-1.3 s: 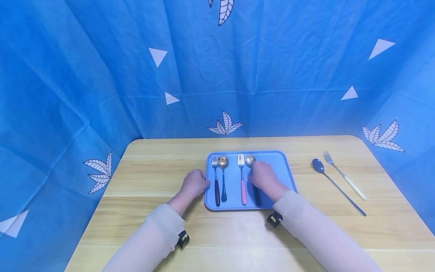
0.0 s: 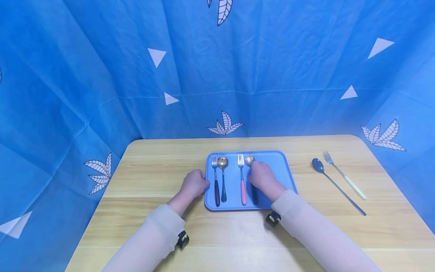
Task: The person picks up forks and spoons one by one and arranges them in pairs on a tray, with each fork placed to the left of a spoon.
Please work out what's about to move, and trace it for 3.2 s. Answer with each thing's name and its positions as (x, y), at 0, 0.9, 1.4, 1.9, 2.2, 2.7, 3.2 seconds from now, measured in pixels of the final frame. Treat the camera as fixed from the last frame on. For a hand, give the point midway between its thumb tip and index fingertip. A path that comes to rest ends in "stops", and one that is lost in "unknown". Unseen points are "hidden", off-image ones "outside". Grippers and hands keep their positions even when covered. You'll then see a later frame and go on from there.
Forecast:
right hand: (248, 175) (248, 175) (248, 175) (250, 177) (256, 171) (276, 164) (286, 164)

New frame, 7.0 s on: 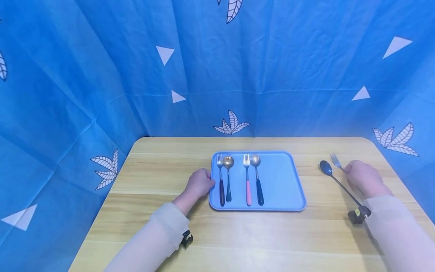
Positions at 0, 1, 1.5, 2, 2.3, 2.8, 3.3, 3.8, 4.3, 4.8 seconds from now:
fork with pale green handle: (354, 179) (353, 179) (353, 179) (347, 177) (343, 176) (334, 176) (328, 177) (321, 177) (313, 177) (305, 179)

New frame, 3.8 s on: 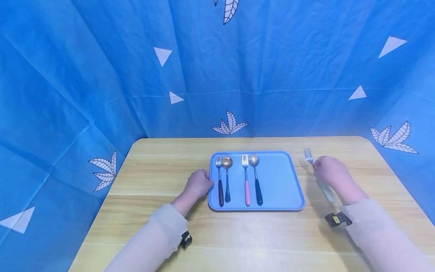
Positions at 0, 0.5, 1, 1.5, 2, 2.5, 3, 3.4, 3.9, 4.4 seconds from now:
fork with pale green handle: (319, 175) (312, 176) (303, 178) (295, 181) (289, 183) (283, 182) (281, 182) stops
right hand: (314, 170) (306, 171) (296, 171) (291, 174) (284, 176) (280, 177) stops

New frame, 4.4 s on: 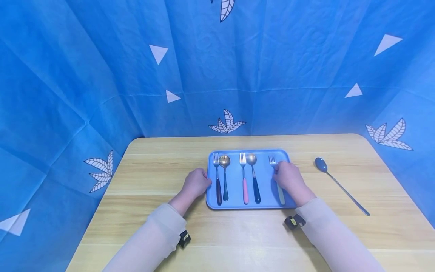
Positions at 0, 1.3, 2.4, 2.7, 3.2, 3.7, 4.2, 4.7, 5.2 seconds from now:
right hand: (275, 176) (285, 169) (313, 167) (322, 168) (329, 171) (332, 173) stops

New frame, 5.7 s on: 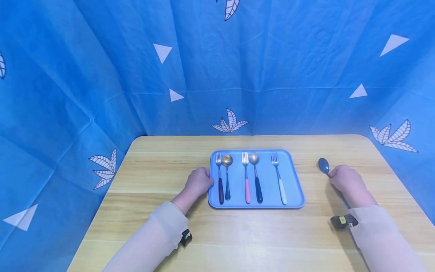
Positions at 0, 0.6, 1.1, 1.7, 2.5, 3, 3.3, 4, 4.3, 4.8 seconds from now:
long metallic blue spoon: (340, 190) (334, 190) (328, 188) (320, 184) (308, 183) (302, 183) (299, 181) (293, 180) stops
right hand: (332, 178) (327, 178) (321, 174) (312, 171) (300, 170) (296, 170) (292, 171) (288, 170) stops

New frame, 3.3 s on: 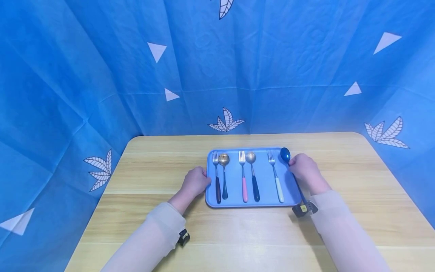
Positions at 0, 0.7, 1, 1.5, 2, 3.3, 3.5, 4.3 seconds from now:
long metallic blue spoon: (296, 179) (290, 178) (289, 179) (288, 178) (287, 178) (285, 176) stops
right hand: (289, 169) (285, 168) (285, 168) (283, 168) (284, 168) (284, 169) (284, 169) (280, 169)

